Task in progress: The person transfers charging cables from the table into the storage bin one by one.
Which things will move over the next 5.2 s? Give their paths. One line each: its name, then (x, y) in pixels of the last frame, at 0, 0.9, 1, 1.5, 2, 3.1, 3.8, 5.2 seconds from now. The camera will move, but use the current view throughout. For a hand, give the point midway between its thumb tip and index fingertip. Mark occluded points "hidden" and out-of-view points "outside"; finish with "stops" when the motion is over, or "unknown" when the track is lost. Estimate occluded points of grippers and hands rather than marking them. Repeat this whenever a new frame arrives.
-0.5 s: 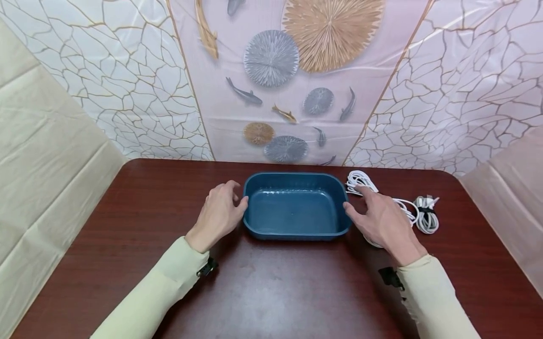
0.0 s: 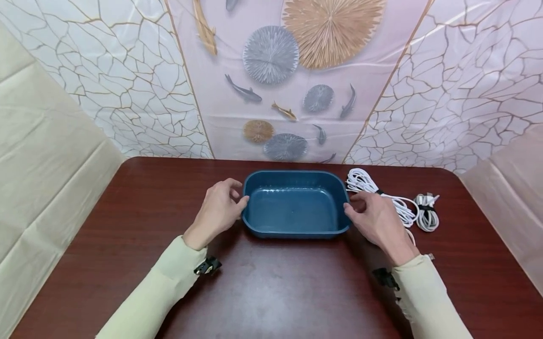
right hand: (352, 202) (350, 203) (350, 204) (349, 205) (351, 205) (361, 205) (373, 208) (390, 213)

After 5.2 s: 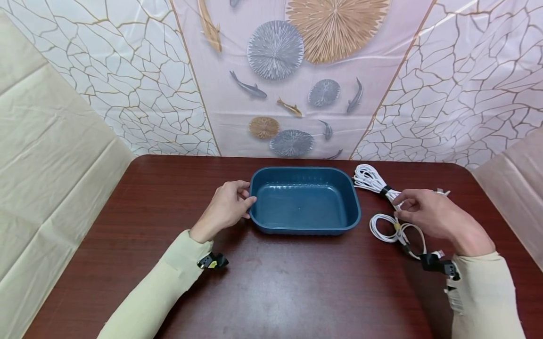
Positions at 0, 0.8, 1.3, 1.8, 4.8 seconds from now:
right hand: (398, 209) (408, 213) (410, 216) (413, 219) (420, 226)

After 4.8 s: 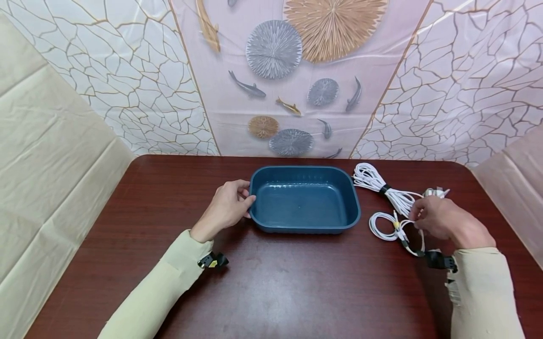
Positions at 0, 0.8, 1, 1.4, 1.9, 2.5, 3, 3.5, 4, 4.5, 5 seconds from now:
small coiled white charging cable with green tie: (411, 238) (409, 236) (410, 236) (409, 234) (409, 231) (407, 227) (406, 223) (404, 221) (402, 217) (401, 214) (397, 210)
right hand: (419, 224) (417, 222) (417, 220) (417, 219) (417, 216) (416, 211) (412, 207) (411, 205) (410, 203) (409, 199) (406, 195)

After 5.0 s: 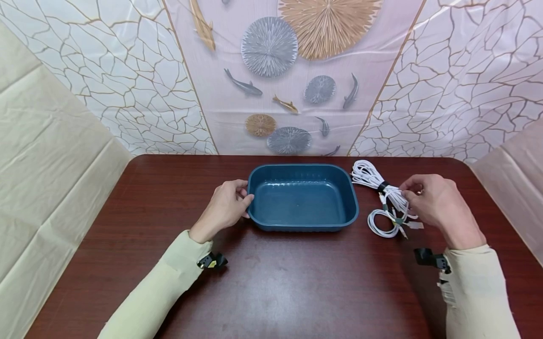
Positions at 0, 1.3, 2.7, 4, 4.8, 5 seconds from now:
small coiled white charging cable with green tie: (395, 207) (387, 200) (377, 195) (363, 185) stops
right hand: (404, 192) (396, 186) (390, 180) (374, 169) stops

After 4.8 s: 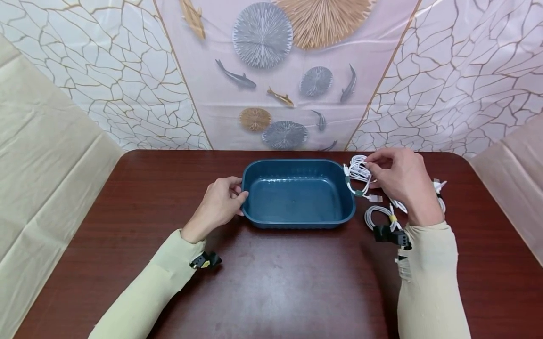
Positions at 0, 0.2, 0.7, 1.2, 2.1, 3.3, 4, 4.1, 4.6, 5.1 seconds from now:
small coiled white charging cable with green tie: (359, 180) (358, 180) (350, 178) (347, 178) (339, 179) (332, 182) (327, 184) (327, 184) (326, 186) (325, 189)
right hand: (370, 163) (369, 164) (361, 164) (358, 164) (350, 166) (341, 169) (336, 172) stops

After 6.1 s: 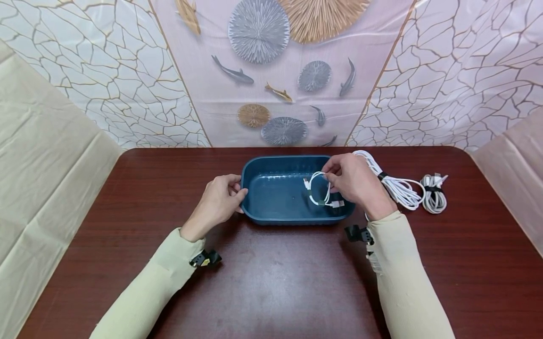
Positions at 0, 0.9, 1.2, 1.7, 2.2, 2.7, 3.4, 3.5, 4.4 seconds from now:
small coiled white charging cable with green tie: (320, 188) (317, 195) (317, 197) (317, 200) (317, 202) (315, 203) stops
right hand: (329, 175) (326, 183) (325, 184) (325, 187) stops

